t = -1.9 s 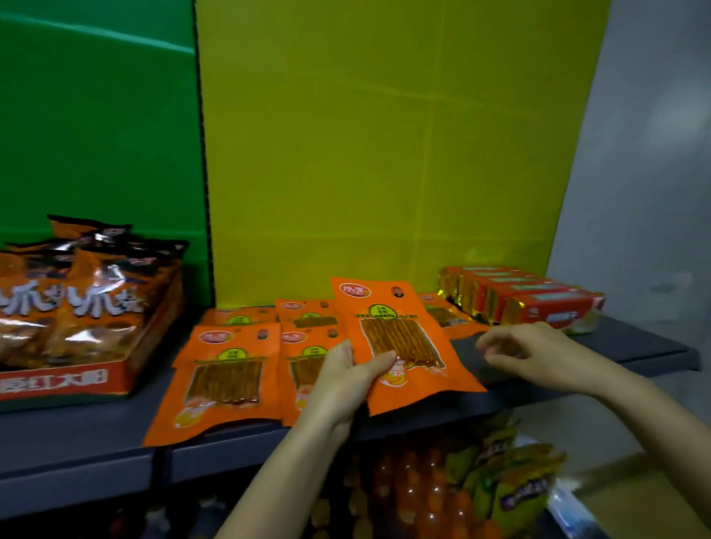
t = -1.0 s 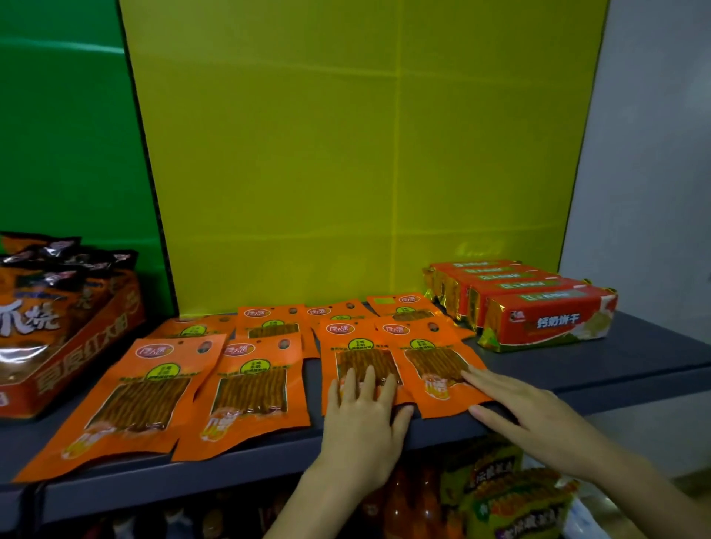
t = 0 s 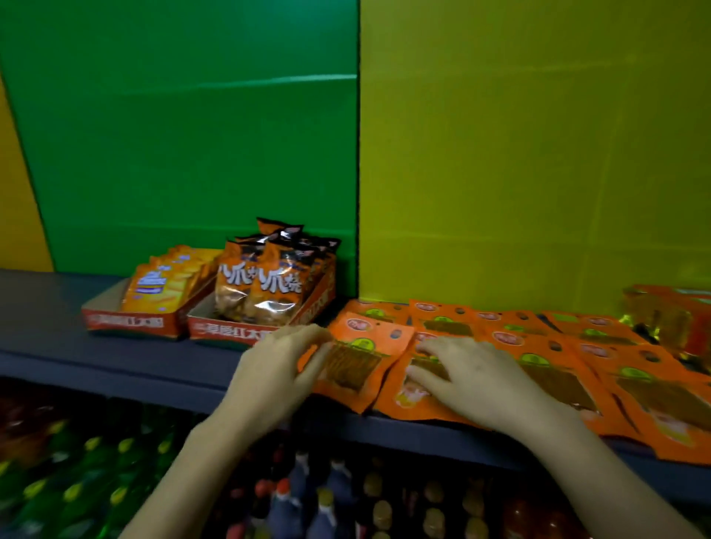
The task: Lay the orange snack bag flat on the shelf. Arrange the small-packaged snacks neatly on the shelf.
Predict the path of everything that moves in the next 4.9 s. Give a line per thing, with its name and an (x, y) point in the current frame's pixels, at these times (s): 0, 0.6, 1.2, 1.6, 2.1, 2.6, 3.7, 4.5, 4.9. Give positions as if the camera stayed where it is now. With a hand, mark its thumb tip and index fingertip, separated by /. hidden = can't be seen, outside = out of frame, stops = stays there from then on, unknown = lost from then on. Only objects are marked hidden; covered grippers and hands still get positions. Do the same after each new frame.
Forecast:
left hand: (339, 344)/(337, 334) (346, 382)/(345, 350) outside outside outside outside outside outside outside
right hand: (402, 362)/(407, 342) (376, 379)/(396, 351) outside outside outside outside outside outside/(3, 273) outside/(15, 274)

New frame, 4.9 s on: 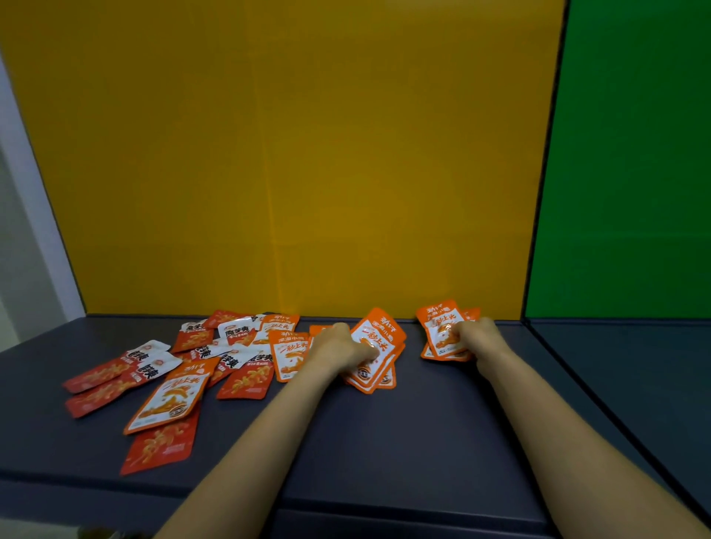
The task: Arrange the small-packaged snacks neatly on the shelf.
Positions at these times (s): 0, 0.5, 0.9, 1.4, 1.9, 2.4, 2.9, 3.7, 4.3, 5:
small orange fish snack packet: (443, 327) (452, 322) (575, 314) (625, 326) (611, 328) (654, 320) (672, 347) (671, 348) (686, 345) (702, 346)
small orange fish snack packet: (450, 346) (463, 342) (598, 349) (663, 353) (659, 355) (679, 348) stops
small orange fish snack packet: (374, 343) (394, 345) (410, 316) (533, 302) (547, 309) (557, 317) (569, 317) (561, 314) (579, 316) (636, 313)
small orange fish snack packet: (380, 358) (383, 348) (406, 327) (555, 313) (573, 317) (587, 327) (600, 327) (593, 325) (614, 327) (644, 326)
small orange fish snack packet: (382, 373) (384, 366) (426, 348) (618, 331) (639, 333) (648, 345) (657, 347) (646, 345) (656, 350) (666, 353)
left hand: (379, 347)/(358, 346) (396, 358)/(370, 342) (420, 333)/(414, 321) (563, 307)/(552, 305) (577, 312)/(571, 308) (591, 319)/(584, 316) (606, 319)/(592, 313) (601, 316)/(586, 311) (622, 322)/(600, 313) (622, 309)/(630, 312)
right hand: (454, 331)/(458, 328) (462, 323)/(464, 325) (588, 316)/(592, 322) (635, 322)/(633, 333) (619, 322)/(624, 334) (669, 314)/(674, 325) (691, 336)/(698, 347) (686, 333)/(695, 343) (697, 315)/(704, 330) (680, 300)/(686, 304)

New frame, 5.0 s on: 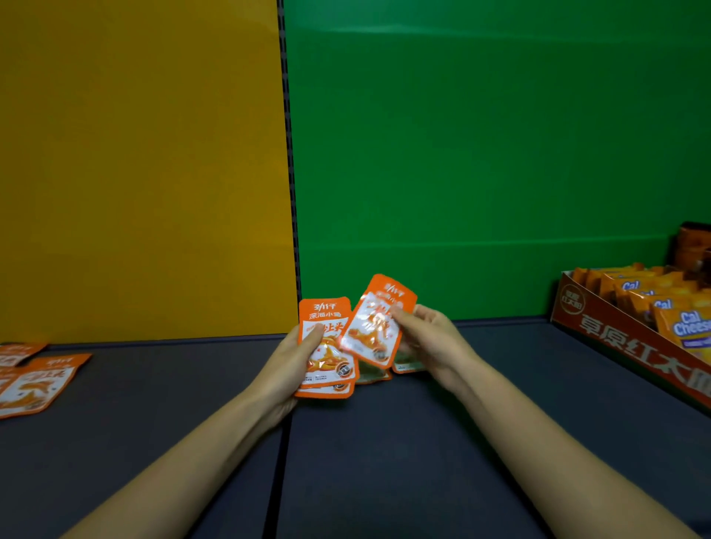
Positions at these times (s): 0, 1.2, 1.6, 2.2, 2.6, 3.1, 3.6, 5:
small orange fish snack packet: (378, 321) (449, 337) (455, 346) (455, 346) (455, 346) (455, 346) (455, 346) hidden
small orange fish snack packet: (328, 340) (333, 360) (380, 373) (448, 412) (444, 416) (445, 414) (445, 414) hidden
small orange fish snack packet: (325, 369) (324, 379) (350, 405) (369, 421) (373, 424) (373, 427) (373, 427) hidden
small orange fish snack packet: (37, 385) (37, 385) (37, 385) (37, 385) (37, 385) (37, 385) (37, 385) (70, 369)
bunch of small orange snack packets: hidden hidden hidden hidden hidden outside outside (32, 382)
left hand: (325, 323)/(334, 324) (334, 337)/(331, 347) (350, 361)/(351, 375) (363, 381)/(336, 403) (359, 377)/(337, 405) (340, 357)/(321, 369) (150, 379)/(138, 381) (31, 384)/(9, 370)
right hand: (387, 309)/(387, 313) (390, 319)/(383, 347) (384, 352)/(404, 377) (448, 384)/(471, 414) (445, 389)/(480, 415) (442, 373)/(459, 390) (234, 380)/(235, 379) (65, 376)/(101, 359)

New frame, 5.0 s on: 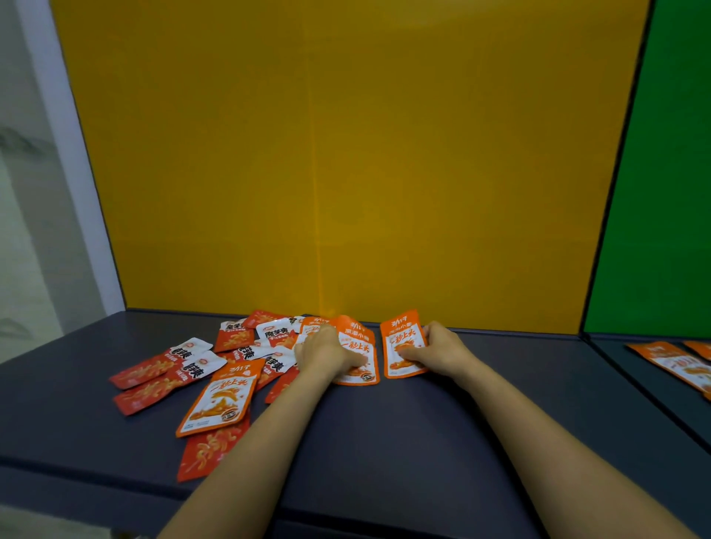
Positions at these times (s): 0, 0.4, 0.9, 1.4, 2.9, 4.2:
small orange fish snack packet: (403, 345) (405, 343) (405, 342) (404, 342) (409, 324) outside
bunch of small orange snack packets: (353, 351) (321, 330) (332, 331) (309, 284) (272, 319) outside
left hand: (367, 353)/(336, 339) (327, 323)/(304, 330) (349, 340)/(317, 335) (320, 285)/(317, 281) (280, 324)/(274, 308) outside
right hand: (397, 350)/(414, 339) (401, 346)/(414, 338) (399, 343)/(413, 333) (399, 344)/(412, 335) (403, 325)/(416, 316) outside

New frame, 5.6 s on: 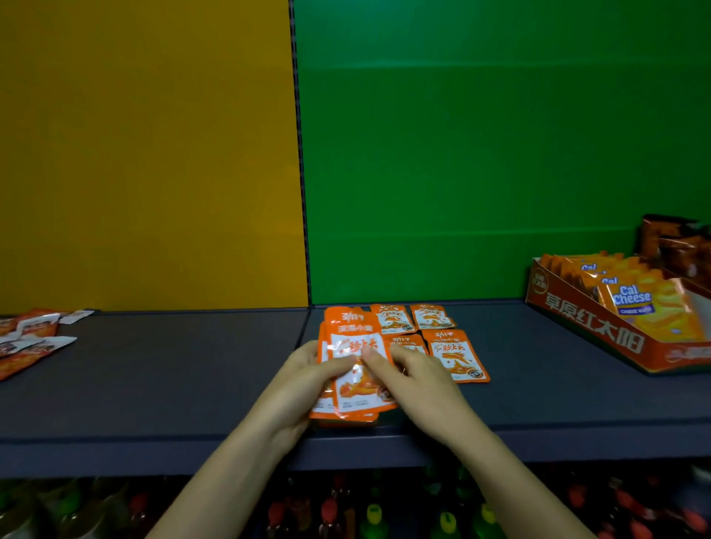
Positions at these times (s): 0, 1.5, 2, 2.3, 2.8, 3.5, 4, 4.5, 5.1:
bunch of small orange snack packets: (354, 365) (353, 392) stops
red and white konjac snack packet: (19, 360) (19, 360) (19, 360) (19, 360) (33, 356) (61, 345) (37, 328) (48, 332) (31, 331)
red and white konjac snack packet: hidden hidden (45, 328) (45, 328) (45, 328) (45, 328) (45, 328) (36, 336) (29, 335)
left hand: (359, 355)/(357, 350) (298, 324)/(298, 322) (64, 345)/(67, 346) outside outside outside outside outside outside
right hand: (365, 345)/(376, 379) (367, 335)/(366, 332) (115, 342)/(121, 337) (9, 355)/(54, 359) (6, 353)/(76, 341) (51, 351)/(72, 337) (33, 321)/(57, 317) (22, 339)/(73, 323) outside/(43, 330)

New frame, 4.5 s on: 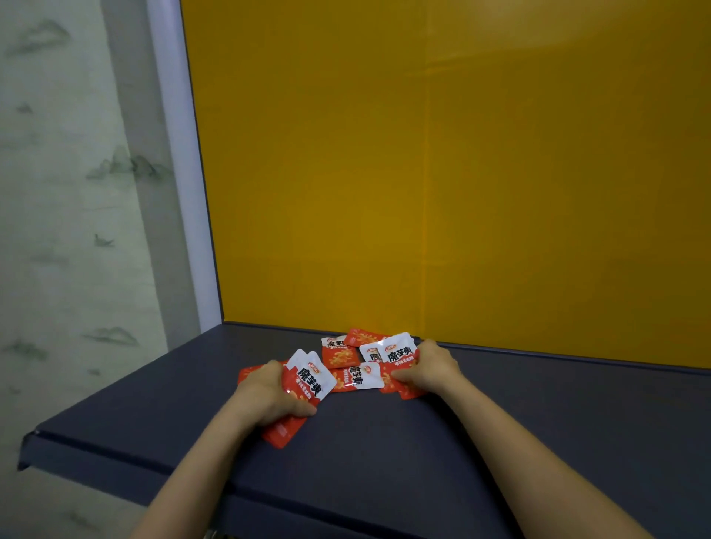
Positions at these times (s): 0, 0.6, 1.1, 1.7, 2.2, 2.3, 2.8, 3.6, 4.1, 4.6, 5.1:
red and white konjac snack packet: (403, 365) (389, 362) (503, 340) outside outside outside outside outside outside outside outside
red and white konjac snack packet: (378, 365) (373, 363) (483, 349) hidden outside outside outside outside stops
bunch of red and white snack packets: (299, 397) (299, 393) (405, 370) outside outside outside outside outside outside outside outside
left hand: (317, 403)/(289, 369) (318, 396)/(288, 364) (414, 360)/(405, 348) outside outside outside outside outside outside outside outside
right hand: (388, 372)/(416, 355) (370, 370)/(388, 359) (483, 338)/(488, 335) outside outside outside outside outside outside outside outside

